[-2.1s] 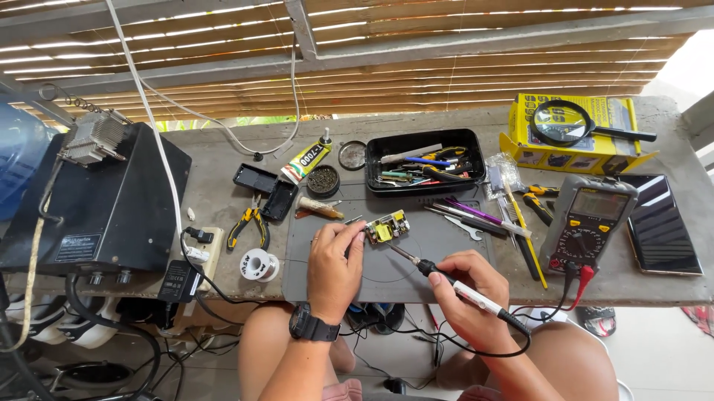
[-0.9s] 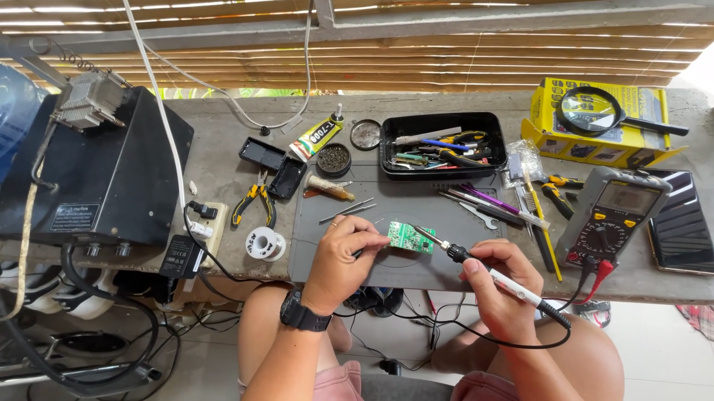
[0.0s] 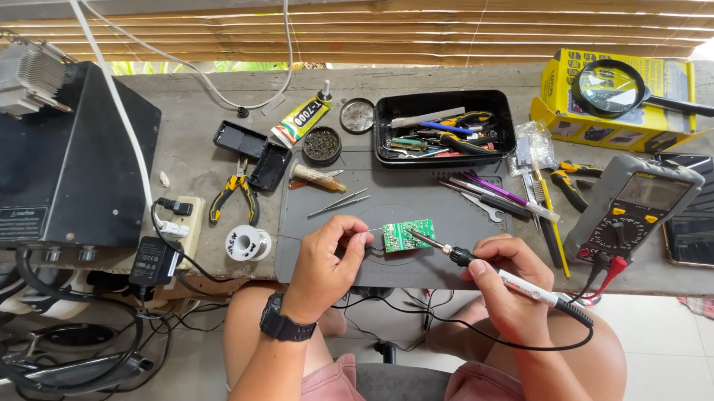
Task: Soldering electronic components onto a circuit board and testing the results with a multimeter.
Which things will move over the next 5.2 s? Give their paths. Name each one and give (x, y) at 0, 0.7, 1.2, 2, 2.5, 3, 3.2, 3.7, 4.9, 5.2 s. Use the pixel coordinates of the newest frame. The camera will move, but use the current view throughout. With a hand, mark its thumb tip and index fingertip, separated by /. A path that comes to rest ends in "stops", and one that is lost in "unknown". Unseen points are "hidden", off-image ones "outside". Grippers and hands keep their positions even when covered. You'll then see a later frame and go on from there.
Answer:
white-handled soldering iron: (491, 272) (486, 272) (481, 270) stops
left hand: (360, 235)/(364, 234) (369, 234)/(372, 237) (372, 233)/(375, 237) stops
right hand: (474, 262)/(478, 261) (470, 262)/(475, 260) (463, 259)/(468, 260) (460, 261)/(464, 259) stops

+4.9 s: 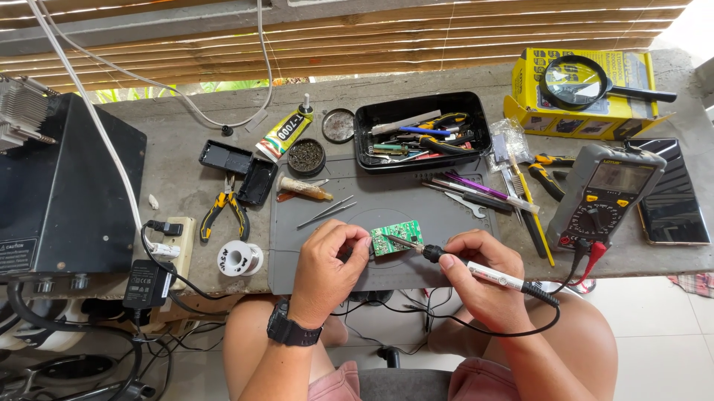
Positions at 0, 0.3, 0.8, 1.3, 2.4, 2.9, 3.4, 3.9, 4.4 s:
thin strand of solder wire: (371, 236) (372, 237) (370, 235) (357, 228) (363, 237) stops
left hand: (363, 239)/(367, 244) (364, 237)/(366, 243) (364, 237)/(366, 241) (350, 235)/(352, 227) (356, 239)/(357, 244) stops

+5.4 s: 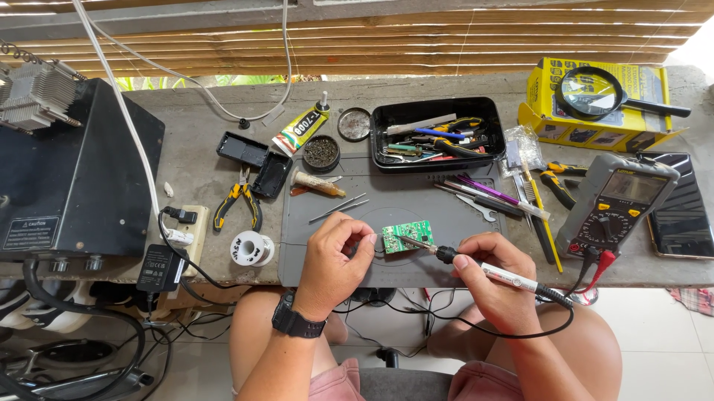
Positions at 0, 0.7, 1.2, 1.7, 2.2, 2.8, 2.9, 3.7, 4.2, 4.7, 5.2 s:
white-handled soldering iron: (476, 266) (475, 266) (476, 267) (477, 267) (477, 265) (497, 258) (499, 257) (484, 263) stops
right hand: (459, 258)/(462, 258) (459, 258)/(461, 257) (458, 258)/(461, 258) (458, 259)/(462, 257) (457, 258)/(462, 257) (482, 251)/(481, 248) (486, 251)/(486, 248) (467, 254)/(469, 253) stops

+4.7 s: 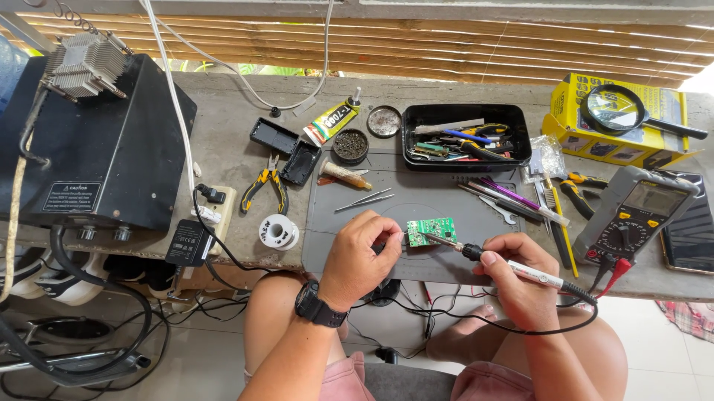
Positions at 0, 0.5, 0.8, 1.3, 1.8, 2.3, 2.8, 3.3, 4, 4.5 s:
white-handled soldering iron: (502, 264) (502, 264) (502, 264) (502, 264) (502, 264) (500, 262) (502, 262) (501, 260) (532, 250) (523, 252)
thin strand of solder wire: (404, 233) (405, 231) (404, 231) (405, 231) (399, 223) (392, 218) (393, 219) (399, 224) (399, 223) (393, 217)
left hand: (395, 233)/(395, 241) (396, 232)/(397, 238) (396, 232)/(397, 236) (396, 232)/(398, 238) (392, 226)/(393, 231) (385, 219)/(386, 222) (385, 221)/(387, 224) (393, 227)/(394, 229) (390, 225)/(393, 226) (385, 221)/(386, 221)
right hand: (486, 254)/(488, 253) (485, 254)/(488, 254) (484, 254)/(487, 254) (483, 254)/(487, 254) (484, 253)/(487, 254) (480, 252)/(482, 249) (479, 250)/(480, 247) (478, 245)/(478, 242) (522, 235)/(516, 236) (513, 237)/(510, 236)

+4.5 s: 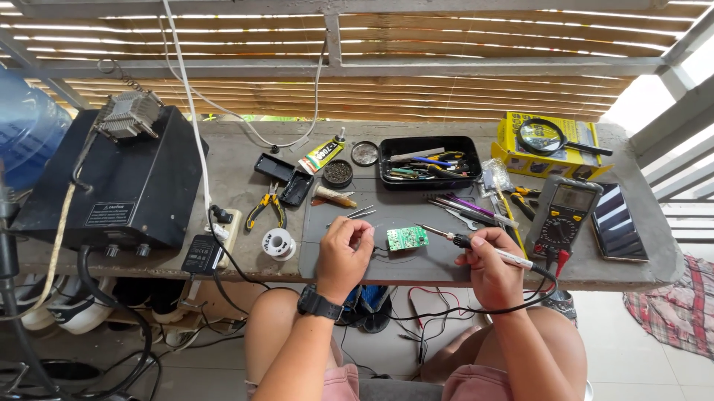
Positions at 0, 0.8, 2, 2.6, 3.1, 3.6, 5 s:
white-handled soldering iron: (482, 248) (482, 243) outside (46, 28) (26, 51) hidden hidden
thin strand of solder wire: (375, 226) (367, 214) hidden hidden hidden hidden (328, 242)
left hand: (368, 230)/(369, 230) (360, 231)/(360, 220) (59, 281)/(56, 260) (77, 259)/(69, 241) (146, 261)/(132, 242) (384, 296)/(385, 276) (552, 337)/(550, 336)
right hand: (475, 240)/(474, 240) (479, 234)/(484, 227) outside/(52, 28) (62, 67)/(73, 46) (155, 144)/(163, 137) (460, 312)/(458, 308) (488, 379)/(470, 388)

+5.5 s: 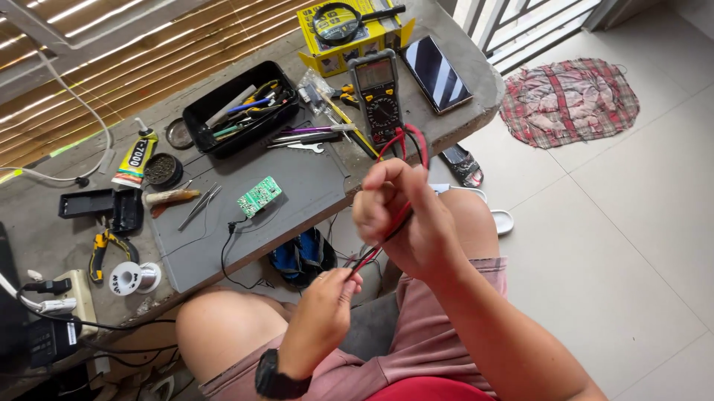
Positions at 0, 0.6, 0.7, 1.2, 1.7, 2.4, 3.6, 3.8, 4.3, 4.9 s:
red multimeter probe with lead: (370, 254) (438, 278) (426, 273) (310, 233) (224, 189) (185, 222) (208, 230) (209, 228) (211, 228) (215, 228)
black multimeter probe with lead: (366, 255) (429, 271) (421, 266) (303, 246) (238, 185) (308, 152) (292, 174) (288, 176) (285, 178) (284, 179)
left hand: (353, 282)/(359, 289) (368, 254)/(395, 226) (367, 258)/(397, 228) (366, 268)/(364, 241) (223, 193)/(210, 169) (188, 216)/(193, 185) (222, 211)/(216, 211) (221, 211)/(216, 211) (223, 212)/(217, 212) (227, 212)/(222, 212)
right hand: (416, 171)/(372, 188) (354, 277)/(349, 229) (360, 262)/(356, 223) (321, 222)/(317, 213) (236, 190)/(225, 174) (325, 126)/(307, 113) (272, 180)/(279, 175) (269, 182)/(277, 178) stops

